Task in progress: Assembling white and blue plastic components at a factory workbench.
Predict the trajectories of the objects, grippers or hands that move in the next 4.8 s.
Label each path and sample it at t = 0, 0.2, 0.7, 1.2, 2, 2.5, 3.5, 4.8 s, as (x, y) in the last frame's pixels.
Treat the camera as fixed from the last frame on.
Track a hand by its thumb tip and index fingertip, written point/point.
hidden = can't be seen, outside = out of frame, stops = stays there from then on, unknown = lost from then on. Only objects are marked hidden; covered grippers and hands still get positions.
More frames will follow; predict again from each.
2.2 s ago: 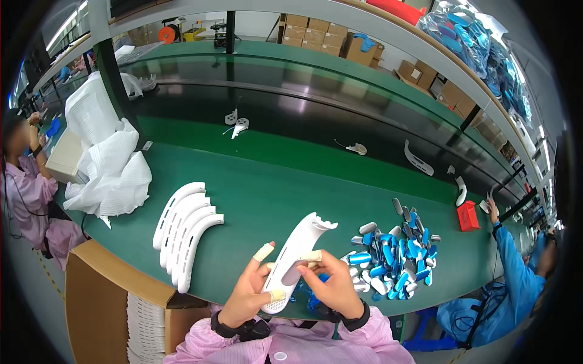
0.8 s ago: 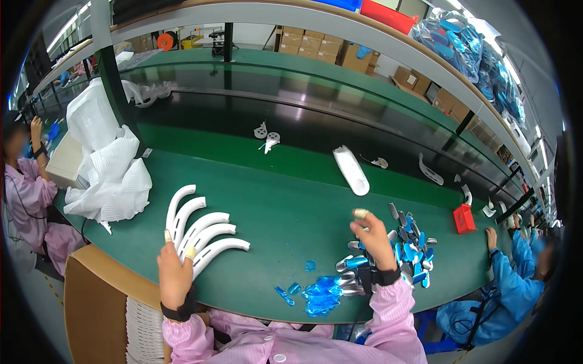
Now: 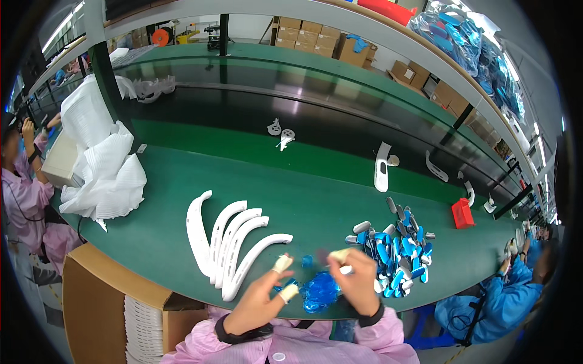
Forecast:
small oval gray lens: (326, 257) (297, 276) (291, 278) (281, 273) (253, 270) (267, 273) (282, 256) (235, 262)
left hand: (289, 293)/(283, 255) (295, 298)/(295, 262) (284, 296)/(292, 275) (273, 292)/(281, 272) (255, 281)/(257, 266) (249, 277)/(254, 273) (210, 256)/(211, 260) (210, 266)/(226, 228)
right hand: (332, 262)/(332, 257) (301, 281)/(302, 276) (288, 291)/(294, 285) (275, 284)/(278, 278) (300, 296)/(306, 281) (274, 277)/(275, 266) (287, 251)/(277, 245) (239, 258)/(235, 244)

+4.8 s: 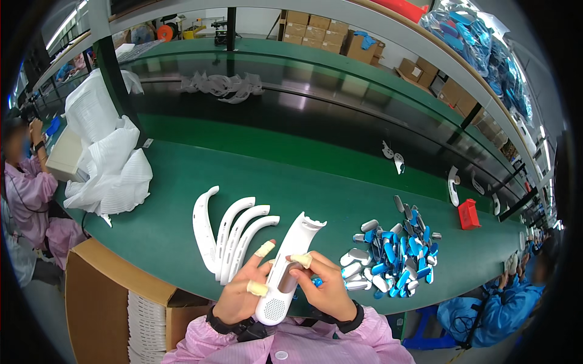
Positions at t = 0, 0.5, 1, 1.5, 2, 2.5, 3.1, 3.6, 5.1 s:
curved white plastic housing: (289, 261) (285, 262) (281, 260) (276, 256) (275, 257) (264, 247) (399, 158) stops
curved white plastic housing: (202, 226) (202, 226) (202, 226) (202, 226) (202, 226) (202, 226) (192, 210) (207, 215) (207, 215)
small oval gray lens: (290, 278) (284, 276) (289, 274) (282, 271) (278, 274) (270, 260) hidden hidden hidden
small oval gray lens: hidden hidden hidden hidden hidden hidden hidden (344, 246) (281, 267)
left hand: (266, 285)/(273, 241) (276, 297)/(278, 244) (272, 297)/(274, 242) (268, 289)/(274, 240) (276, 291)/(265, 237) (263, 270)/(253, 229) (202, 245)/(189, 222) (238, 258)/(235, 237) (268, 273)/(267, 257)
right hand: (293, 273)/(289, 259) (288, 269)/(283, 255) (293, 270)/(288, 257) (287, 268)/(281, 256) (285, 266)/(298, 235) (277, 290)/(273, 264) (349, 216)/(355, 206) (337, 249)/(342, 245) (305, 281)/(308, 267)

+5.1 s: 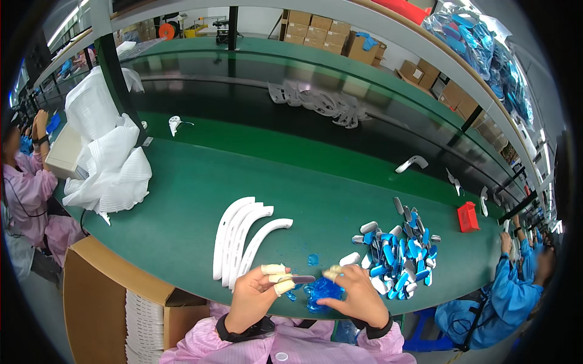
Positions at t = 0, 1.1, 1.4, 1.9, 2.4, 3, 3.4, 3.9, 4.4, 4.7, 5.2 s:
curved white plastic housing: (253, 245) (253, 245) (253, 245) (253, 245) (253, 245) (267, 244) (282, 253) (284, 256) (283, 260) (284, 257) (267, 246)
small oval gray lens: (302, 279) (295, 283) (319, 265) (306, 269) (297, 283) (307, 269) (292, 273) (287, 275) (287, 280) (284, 276) hidden
left hand: (288, 285)/(286, 269) (286, 290)/(284, 292) (287, 278)/(292, 265) (297, 284)/(297, 276) (286, 293)/(285, 291) (258, 275)/(261, 243) (274, 289)/(268, 239) (272, 297)/(276, 244) (284, 294)/(277, 246) (280, 287)/(276, 247) (267, 270)/(255, 236)
right hand: (324, 291)/(327, 277) (305, 272)/(296, 279) (328, 259)/(321, 267) (319, 266)/(312, 265) (306, 274)/(298, 281) (317, 265)/(310, 262) (300, 271)/(299, 259) (293, 276)/(290, 262) (291, 268)/(304, 238) (290, 263)/(293, 242) (282, 293)/(279, 271)

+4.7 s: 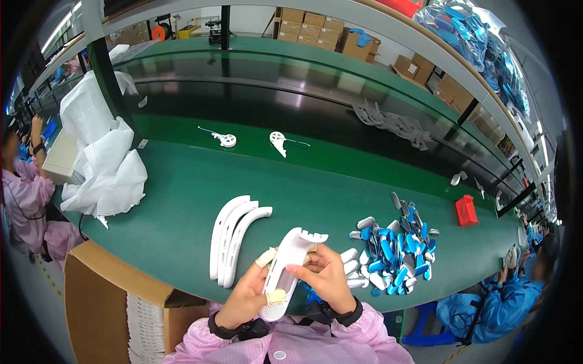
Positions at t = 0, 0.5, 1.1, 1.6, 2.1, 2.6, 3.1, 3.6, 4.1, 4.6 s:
curved white plastic housing: (286, 266) (267, 255) (447, 171) stops
small oval gray lens: hidden hidden hidden (346, 254) (303, 274) (293, 275) (289, 278) (310, 266) (304, 274) (312, 270)
left hand: (282, 292)/(276, 249) (268, 274)/(254, 239) (242, 264)/(224, 239) (278, 280)/(277, 258) (302, 300)/(302, 268) (293, 287)/(296, 276) (292, 284)/(295, 275) (296, 280)/(291, 252) (293, 288)/(290, 287) (264, 274)/(268, 260)
right hand: (292, 267)/(294, 244) (284, 297)/(280, 274) (357, 233)/(356, 224) (342, 260)/(348, 256) (299, 284)/(300, 281) (314, 278)/(322, 277) (314, 288)/(319, 272) (327, 268)/(326, 259) (317, 272)/(309, 268) (321, 264)/(307, 260)

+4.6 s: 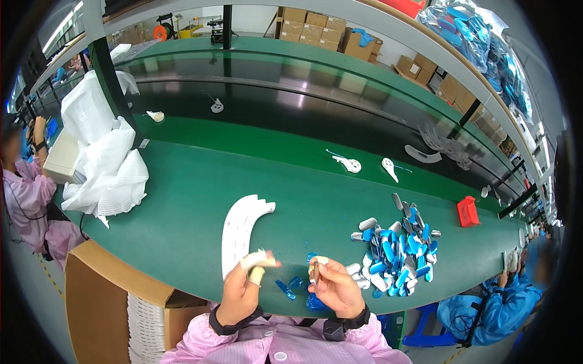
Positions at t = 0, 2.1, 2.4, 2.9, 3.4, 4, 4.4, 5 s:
curved white plastic housing: (244, 234) (288, 270) (286, 267) (342, 185) (369, 167) stops
small oval gray lens: (315, 273) (284, 286) (279, 287) (345, 187) (427, 187) stops
small oval gray lens: hidden hidden hidden hidden (369, 228) (303, 275) (300, 279) (302, 281)
left hand: (264, 276)/(269, 262) (286, 299)/(280, 254) (285, 295)/(272, 248) (232, 256)/(217, 228) (254, 265)/(246, 241) (304, 297)/(308, 266) (301, 293)/(303, 277) (300, 291)/(303, 281)
right hand: (323, 265)/(309, 262) (299, 280)/(298, 258) (292, 280)/(294, 253) (358, 197)/(356, 196) (367, 231)/(369, 227) (299, 287)/(308, 283) (308, 286)/(316, 284) (317, 287)/(323, 262)

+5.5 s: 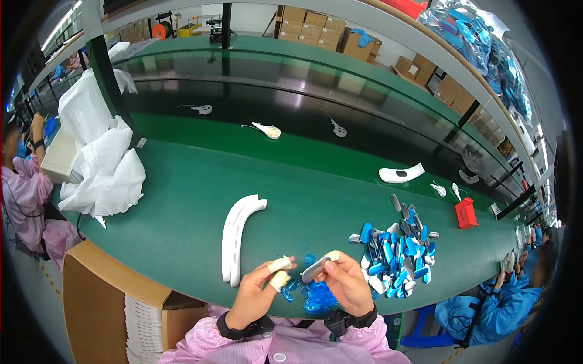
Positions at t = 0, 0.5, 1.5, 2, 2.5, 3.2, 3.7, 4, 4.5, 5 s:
curved white plastic housing: (238, 234) (238, 234) (250, 235) (293, 258) (298, 258) (293, 227) (381, 167) stops
small oval gray lens: (315, 268) (310, 272) (316, 263) (295, 273) (295, 274) hidden hidden hidden hidden hidden
small oval gray lens: hidden hidden hidden hidden hidden hidden (347, 269) (343, 261) (299, 274) (289, 273)
left hand: (290, 279)/(292, 265) (280, 287)/(280, 288) (250, 269)/(245, 238) (279, 296)/(272, 245) (286, 289)/(277, 257) (261, 273)/(261, 246) (253, 271)/(249, 245) (279, 281)/(276, 256) (300, 302)/(304, 273) (288, 285)/(292, 271)
right hand: (328, 264)/(322, 263) (321, 263)/(313, 269) (328, 260)/(323, 251) (302, 269)/(298, 259) (304, 267)/(332, 232) (305, 267)/(301, 247) (347, 273)/(347, 263) (344, 265)/(351, 261) (295, 289)/(297, 284) (342, 266)/(348, 265)

